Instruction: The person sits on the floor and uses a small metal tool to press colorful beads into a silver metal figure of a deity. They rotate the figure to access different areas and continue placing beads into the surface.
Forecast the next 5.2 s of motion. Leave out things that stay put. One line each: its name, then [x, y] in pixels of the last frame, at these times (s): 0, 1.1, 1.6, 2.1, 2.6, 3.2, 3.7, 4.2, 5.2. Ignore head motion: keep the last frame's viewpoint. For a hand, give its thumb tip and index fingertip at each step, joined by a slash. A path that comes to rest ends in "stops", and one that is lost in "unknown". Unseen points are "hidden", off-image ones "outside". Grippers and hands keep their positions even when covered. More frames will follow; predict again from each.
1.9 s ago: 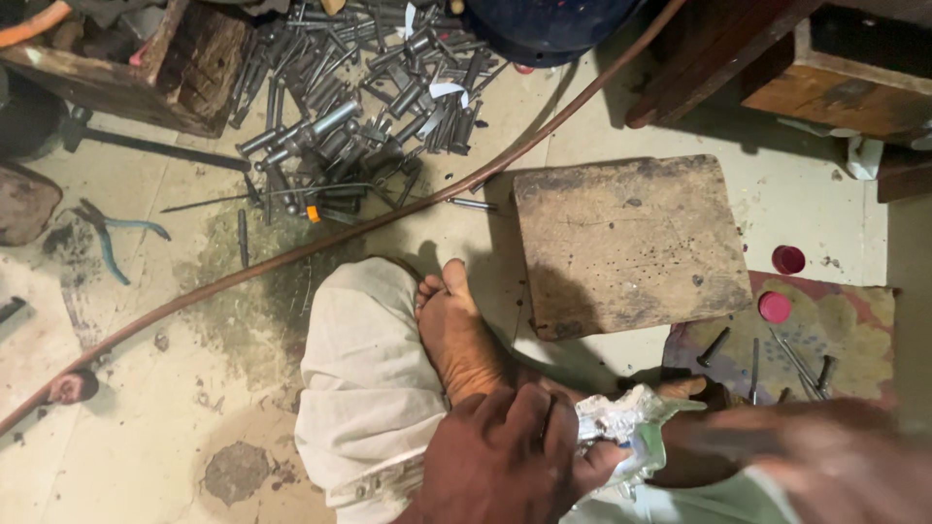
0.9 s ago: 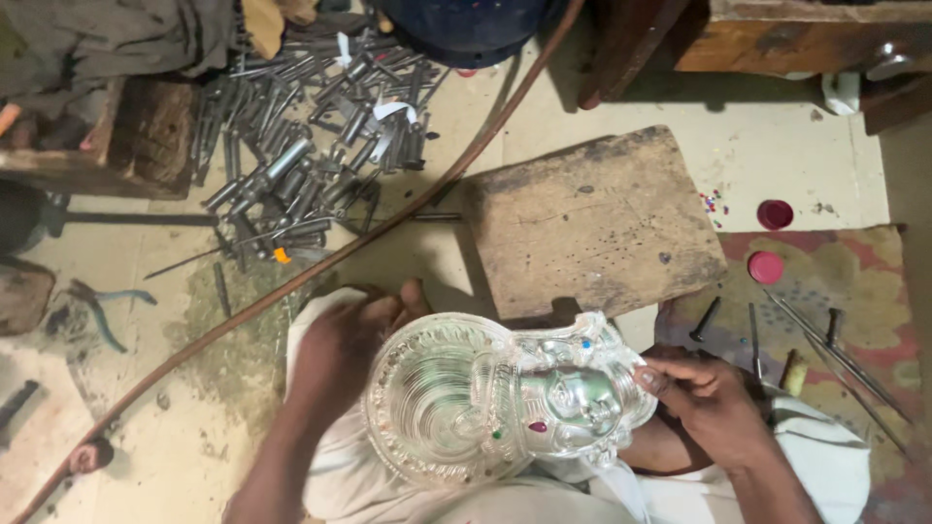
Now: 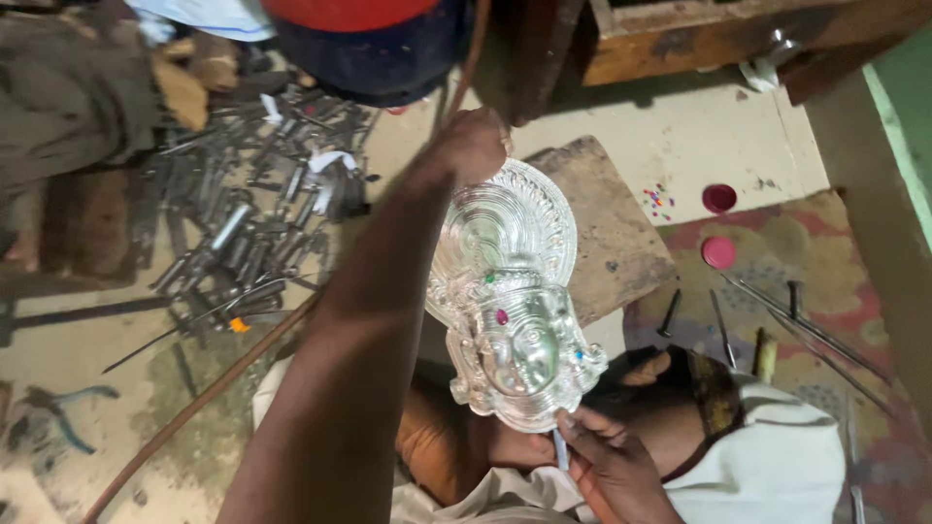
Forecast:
silver deity face figure: [507, 291] [490, 269] [473, 277] [455, 278] [449, 272] [452, 274] [455, 275] [453, 272] [481, 270]
small metal hand tool: [561, 447] [621, 343] [568, 328] [547, 331] [542, 344] [541, 339] [548, 343] [549, 327] [614, 346]
left hand: [497, 146]/[502, 155] [559, 361]/[484, 285] [563, 343]/[499, 288] [547, 351]/[500, 289] [550, 349]/[492, 288] [558, 356]/[490, 287] [552, 353]/[489, 284] [549, 348]/[486, 286] [556, 365]/[489, 282]
right hand: [569, 421]/[551, 409] [636, 331]/[633, 313] [585, 329]/[580, 300] [588, 350]/[547, 331] [580, 371]/[538, 349] [580, 347]/[544, 339] [577, 337]/[544, 328] [574, 331]/[551, 310] [633, 343]/[640, 320]

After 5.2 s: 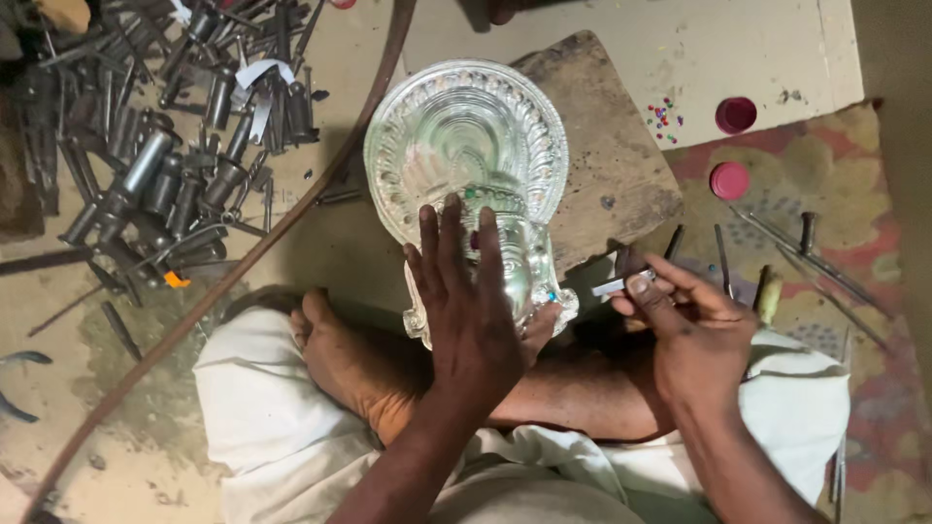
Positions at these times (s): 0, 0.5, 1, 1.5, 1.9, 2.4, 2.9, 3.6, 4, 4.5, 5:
silver deity face figure: [472, 201] [495, 199] [486, 205] [476, 208] [478, 206] [477, 204] [477, 206] [476, 206] [474, 207] [487, 195] [475, 191]
small metal hand tool: [619, 285] [590, 283] [632, 294] hidden hidden hidden hidden [579, 265] [688, 261] [574, 266] [578, 254]
left hand: [557, 309]/[484, 216] [560, 302]/[490, 205] [530, 315]/[432, 235] [467, 338]/[391, 288] [473, 342]/[413, 279] [473, 338]/[411, 280] [475, 341]/[413, 280] [470, 339]/[409, 279] [506, 331]/[430, 271] [562, 289]/[467, 221] [551, 297]/[471, 219]
right hand: [641, 282]/[649, 256] [601, 288]/[608, 261] [607, 298]/[608, 282] [565, 283]/[564, 270] [561, 279]/[566, 272] [567, 271]/[569, 270] [565, 273]/[565, 269] [601, 251]/[592, 251] [701, 258]/[699, 236] [585, 259]/[588, 227] [588, 251]/[594, 221]

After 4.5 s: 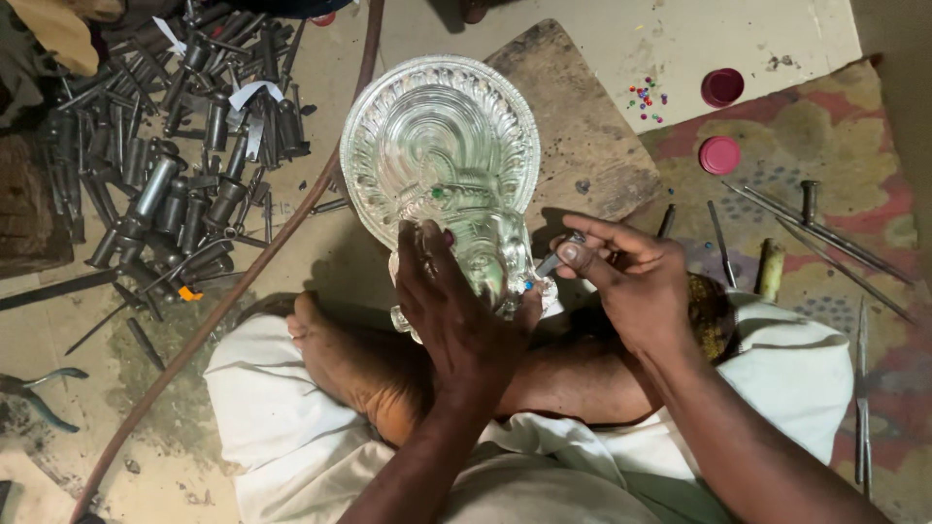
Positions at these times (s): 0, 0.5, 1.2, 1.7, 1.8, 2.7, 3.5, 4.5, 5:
small metal hand tool: [556, 258] [557, 246] [546, 257] [541, 254] [543, 253] [566, 266] [548, 267] [551, 276] [545, 268]
left hand: [539, 282]/[428, 226] [532, 291]/[434, 224] [532, 296]/[437, 224] [533, 296]/[436, 223] [531, 294]/[433, 222] [531, 290]/[437, 231] [528, 290]/[432, 231] [528, 286]/[426, 230] [524, 296]/[428, 231]
right hand: [566, 250]/[567, 217] [567, 242]/[571, 211] [556, 252]/[555, 220] [548, 254]/[544, 222] [555, 248]/[553, 214] [572, 269]/[578, 239] [564, 262]/[569, 232] [568, 273]/[574, 251] [561, 261]/[562, 230]

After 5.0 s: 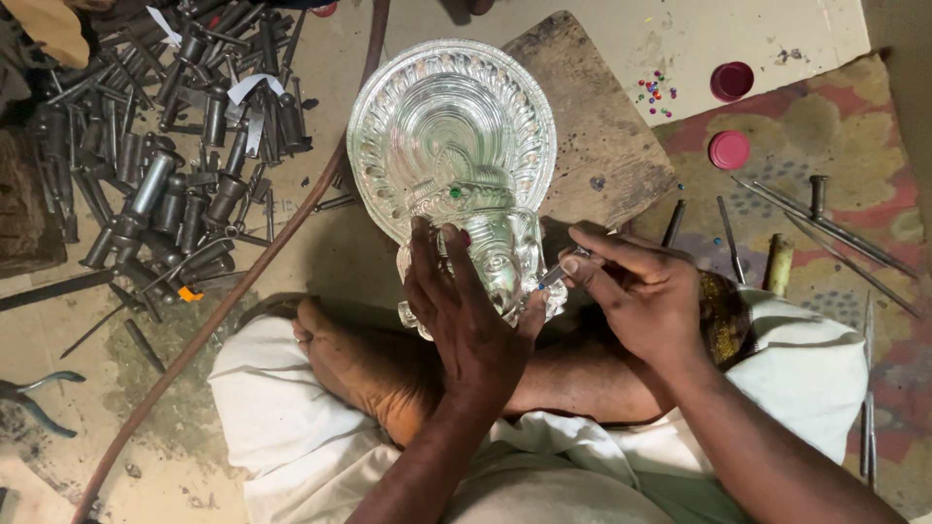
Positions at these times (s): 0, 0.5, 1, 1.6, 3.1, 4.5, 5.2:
silver deity face figure: [462, 192] [460, 191] [459, 193] [461, 191] [435, 198] [426, 201] [424, 199]
small metal hand tool: [564, 266] [569, 270] [562, 257] [557, 262] [520, 295] hidden [521, 283]
left hand: [542, 295]/[451, 229] [540, 294]/[447, 228] [546, 291]/[448, 230] [542, 299]/[450, 229] [535, 290]/[435, 229] [538, 291]/[431, 225] [535, 293]/[427, 222]
right hand: [580, 260]/[582, 228] [587, 266]/[589, 241] [573, 260]/[577, 226] [568, 264]/[561, 230] [578, 300]/[522, 284] [574, 294]/[522, 285] [545, 284]/[512, 268]

